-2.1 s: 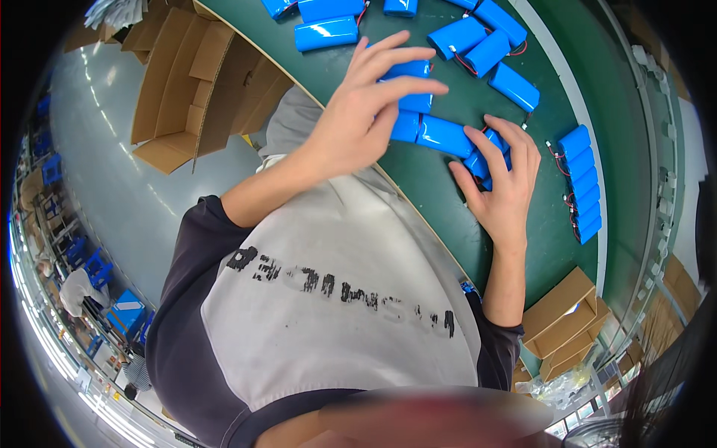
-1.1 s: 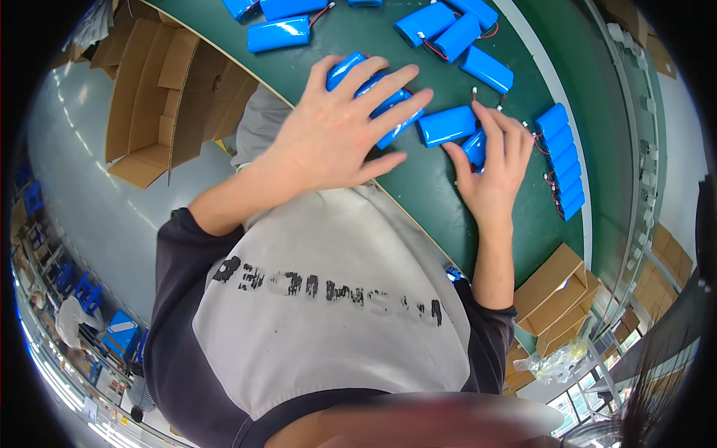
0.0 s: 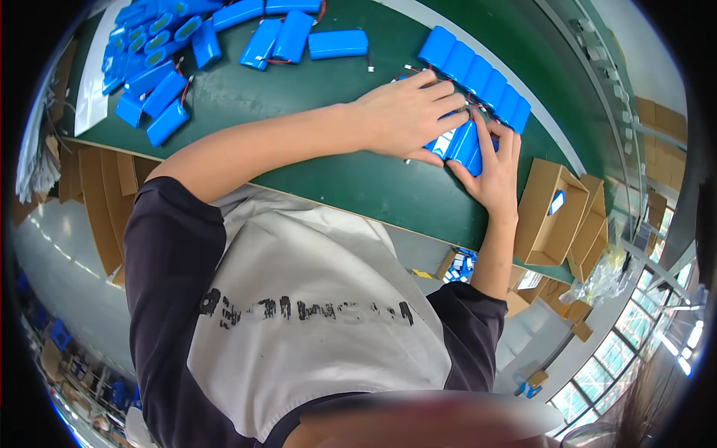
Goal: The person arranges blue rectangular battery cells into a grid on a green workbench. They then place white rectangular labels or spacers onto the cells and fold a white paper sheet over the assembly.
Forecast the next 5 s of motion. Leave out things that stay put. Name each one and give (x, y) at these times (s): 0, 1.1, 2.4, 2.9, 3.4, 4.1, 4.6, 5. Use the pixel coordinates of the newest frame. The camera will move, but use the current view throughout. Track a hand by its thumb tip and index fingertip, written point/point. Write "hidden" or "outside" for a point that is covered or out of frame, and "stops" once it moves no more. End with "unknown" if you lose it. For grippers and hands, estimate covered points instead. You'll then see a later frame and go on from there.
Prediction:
bunch of blue battery packs: (423, 112) hidden (442, 101) stops
blue battery pack: (338, 44) (338, 44) (342, 71) (435, 42) (438, 45) (443, 49) (404, 32) (404, 32)
blue battery pack: (292, 36) (288, 37) (311, 78) (410, 33) (411, 33) (377, 20) stops
blue battery pack: (261, 44) (263, 40) hidden (386, 28) (389, 23) (352, 11) stops
blue battery pack: (294, 4) (294, 4) (294, 4) (294, 4) (294, 4) (294, 4) (293, 80) (284, 83)
left hand: (435, 158)/(464, 113) (305, 57)/(313, 21) (340, 101)/(364, 65) (400, 54)/(434, 18) (403, 57)/(422, 11) (401, 35)/outside (285, 82)/(299, 53) (220, 40)/(210, 4)
right hand: (447, 160)/(474, 112) (387, 86)/(368, 45) (438, 29)/(446, 4) (429, 41)/(435, 19) (429, 45)/(433, 23) (436, 43)/(438, 23) (442, 40)/(443, 5) (301, 133)/(277, 100)

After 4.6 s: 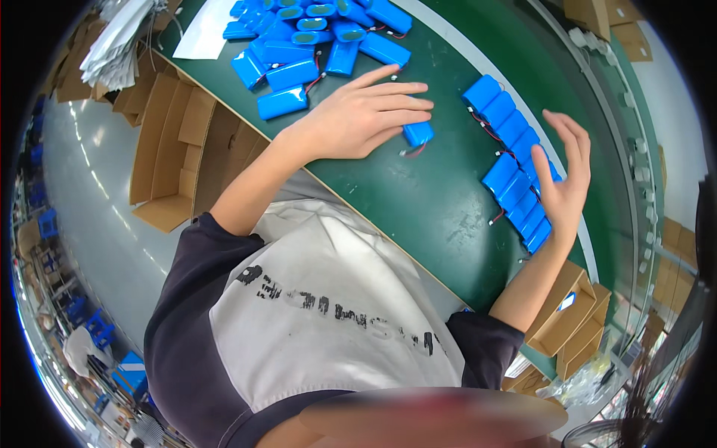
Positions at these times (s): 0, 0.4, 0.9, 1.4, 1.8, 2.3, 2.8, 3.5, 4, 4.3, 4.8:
blue battery pack: (416, 127) (409, 126) (409, 124) (410, 124) (414, 127) (419, 137) (424, 140) (438, 145) (438, 160) (437, 167) (436, 168)
blue battery pack: hidden hidden hidden (364, 91) (369, 131) (370, 135) (395, 148) (411, 145) (423, 143) (421, 145) (422, 149)
blue battery pack: hidden hidden hidden hidden hidden (355, 62) (367, 76) (368, 122) (371, 148) (369, 154) (387, 129)
left hand: (399, 122)/(423, 104) (358, 54)/(366, 16) (334, 44)/(345, 20) (363, 93)/(366, 87) (362, 98)/(363, 89) (362, 111)/(377, 82) (385, 93)/(376, 58) (375, 131)/(388, 113) (380, 88)/(381, 75) (370, 169)/(385, 144) (364, 156)/(397, 153)
right hand: (534, 145)/(546, 116) (394, 171)/(390, 134) (396, 169)/(392, 137) (403, 163)/(401, 132) (393, 174)/(382, 131) (381, 170)/(373, 128) (381, 167)/(390, 134) (391, 161)/(408, 125) (406, 159)/(418, 127) (408, 162)/(413, 129) (408, 165)/(416, 122)

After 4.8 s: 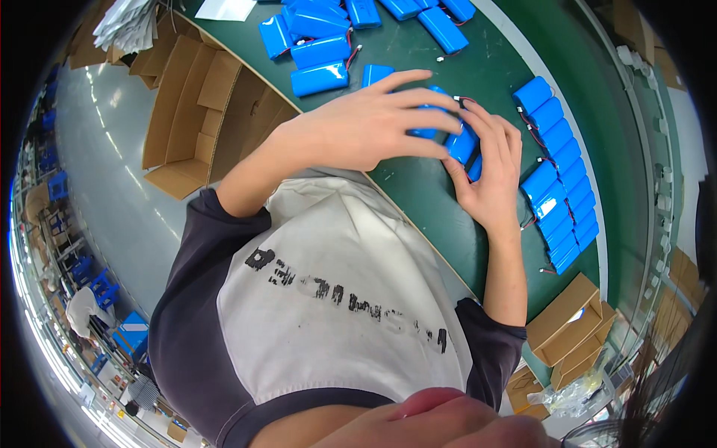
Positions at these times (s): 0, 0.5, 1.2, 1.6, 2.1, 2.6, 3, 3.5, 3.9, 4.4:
blue battery pack: (477, 165) (478, 163) (476, 162) (467, 152) (466, 148) (501, 157) hidden hidden hidden hidden
blue battery pack: (464, 141) (460, 138) (458, 142) (444, 128) (443, 125) (452, 131) (461, 139) (479, 134) (502, 113) (503, 114)
blue battery pack: (428, 114) (421, 107) (434, 119) (420, 106) (419, 105) (424, 122) (432, 128) (456, 115) (482, 93) (482, 92)
blue battery pack: (443, 30) (443, 30) (443, 30) (443, 30) (443, 30) (443, 30) (443, 30) (443, 30) (443, 30) (475, 52)
blue battery pack: hidden hidden hidden hidden (398, 13) (414, 68) (421, 81) (425, 103) (438, 99) (441, 73)
blue battery pack: hidden hidden hidden hidden (369, 10) (382, 48) (391, 78) (401, 86) hidden hidden
left hand: (402, 141)/(439, 143) (418, 139)/(453, 112) (424, 146)/(450, 112) (422, 85)/(434, 59) (420, 44)/(415, 15) (428, 79)/(430, 62) (428, 65)/(424, 58) (412, 125)/(453, 92) (444, 126)/(484, 84) (449, 98)/(473, 51)
right hand: (446, 155)/(461, 112) (448, 152)/(466, 107) (436, 156)/(464, 107) (432, 160)/(431, 114) (434, 157)/(426, 118) (426, 150)/(419, 121) (436, 157)/(426, 130) (443, 144)/(446, 116) (470, 117)/(484, 92) (459, 133)/(483, 101)

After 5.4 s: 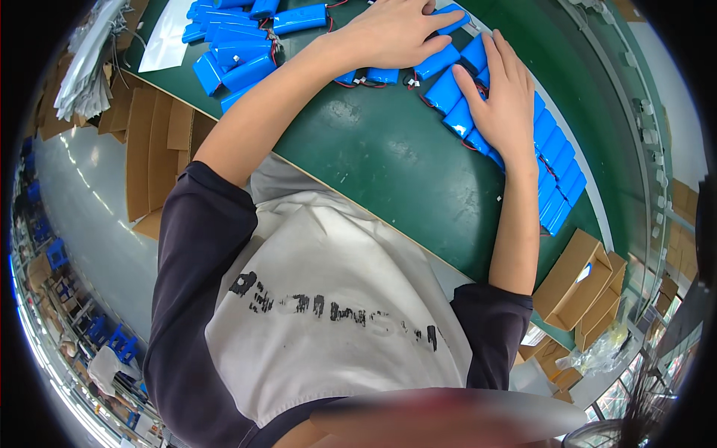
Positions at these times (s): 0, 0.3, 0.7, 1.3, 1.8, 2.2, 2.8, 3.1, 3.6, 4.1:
blue battery pack: (450, 19) (460, 23) (451, 37) (451, 37) hidden hidden hidden hidden hidden hidden
blue battery pack: (383, 72) (383, 72) (383, 61) (359, 114) (388, 153) (403, 154) (419, 157) hidden hidden hidden
blue battery pack: (346, 74) (346, 74) (350, 90) (356, 114) (361, 132) (377, 140) (397, 146) hidden hidden hidden
blue battery pack: (241, 103) (241, 103) (241, 103) (241, 103) (241, 103) (312, 138) (326, 130) (348, 154) (342, 142) (341, 147)
blue battery pack: (248, 74) (248, 74) (248, 74) (248, 74) (248, 74) (271, 100) (307, 142) (329, 158) (318, 136) (321, 142)
pair of blue battery packs: hidden hidden hidden hidden hidden (244, 51) (244, 51) (244, 51) (255, 54) (288, 118)
left hand: (438, 35)/(455, 14) (443, 35)/(461, 17) (402, 70)/(440, 29) (368, 142)/(384, 89) (278, 97)/(265, 68) (342, 148)/(338, 123) (343, 158)/(349, 109) (356, 161)/(375, 122) (285, 49)/(271, 36) (292, 134)/(311, 98)
right hand: (459, 69)/(484, 36) (456, 67)/(481, 36) (452, 78)/(453, 42) (447, 87)/(447, 53) (366, 176)/(342, 136) (383, 164)/(359, 137) (383, 163)/(374, 125) (375, 176)/(352, 138) (350, 174)/(318, 146) (346, 173)/(317, 147)

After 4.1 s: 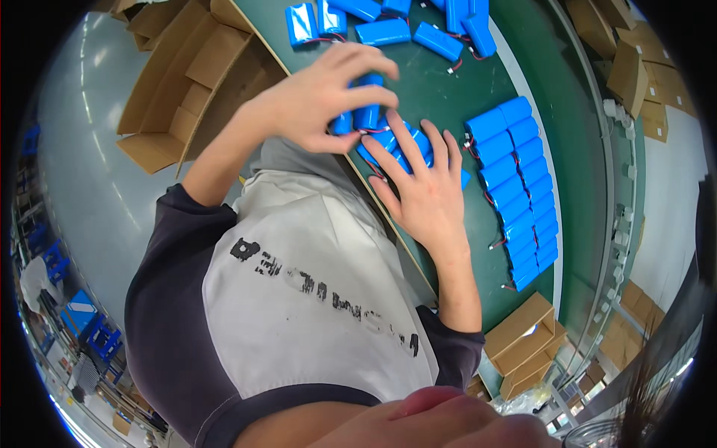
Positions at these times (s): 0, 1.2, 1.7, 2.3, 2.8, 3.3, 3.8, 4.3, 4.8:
blue battery pack: (400, 157) (425, 169) (463, 266) hidden hidden hidden hidden hidden hidden
blue battery pack: (379, 142) (404, 153) (454, 250) hidden hidden hidden hidden hidden hidden
pair of blue battery packs: (358, 106) (371, 132) (437, 228) hidden hidden hidden hidden hidden hidden
blue battery pack: (438, 41) (438, 41) (438, 41) (438, 41) (445, 44) (451, 74) (462, 88) stops
blue battery pack: hidden hidden (477, 34) (477, 34) (477, 34) (479, 36) (503, 61) (505, 77) (507, 80)
blue battery pack: hidden hidden hidden hidden hidden (486, 13) (486, 13) (499, 50) (496, 58)
blue battery pack: hidden hidden hidden hidden hidden (454, 14) (454, 14) (467, 41) (474, 44)
left hand: (347, 121)/(390, 101) (364, 170)/(421, 131) (417, 250)/(468, 238) (463, 264)/(504, 250) (431, 67)/(446, 44) (453, 72)/(449, 60) (462, 76)/(482, 62) (457, 56)/(488, 36) (473, 53)/(505, 37)
right hand: (376, 178)/(366, 144) (401, 200)/(434, 155) (430, 273)/(471, 248) (465, 273)/(504, 251) (474, 229)/(487, 207) (467, 41)/(486, 24) (491, 27)/(493, 0) (481, 56)/(488, 32) (477, 83)/(499, 47)

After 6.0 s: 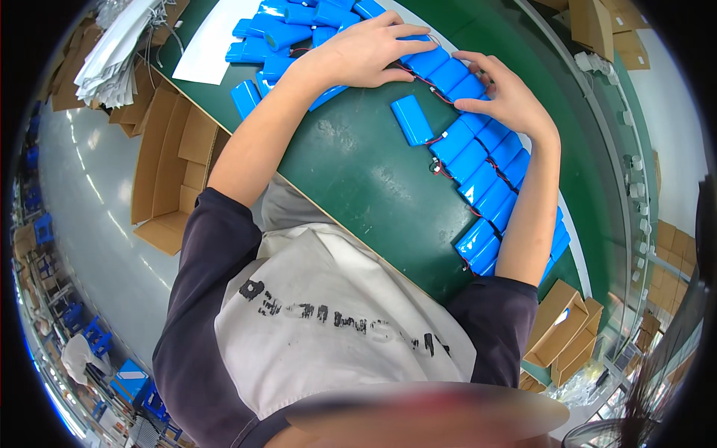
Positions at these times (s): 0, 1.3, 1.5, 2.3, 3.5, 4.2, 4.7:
blue battery pack: (411, 120) (412, 121) (423, 115) (415, 108) stops
blue battery pack: hidden (369, 49) (387, 76) (381, 95) (389, 84) stops
blue battery pack: hidden hidden hidden (329, 47) (329, 62) (359, 77) (377, 66)
left hand: (409, 74)/(433, 47) (374, 67)/(390, 34) (383, 101)/(406, 55) (368, 113)/(404, 94) (340, 62)/(355, 45) (344, 91)/(361, 75) (387, 48)/(392, 40)
right hand: (456, 103)/(455, 55) (414, 143)/(392, 97) (418, 136)/(419, 90) (409, 116)/(413, 94) (404, 85)/(400, 63) (382, 105)/(380, 86) (401, 79)/(401, 65)

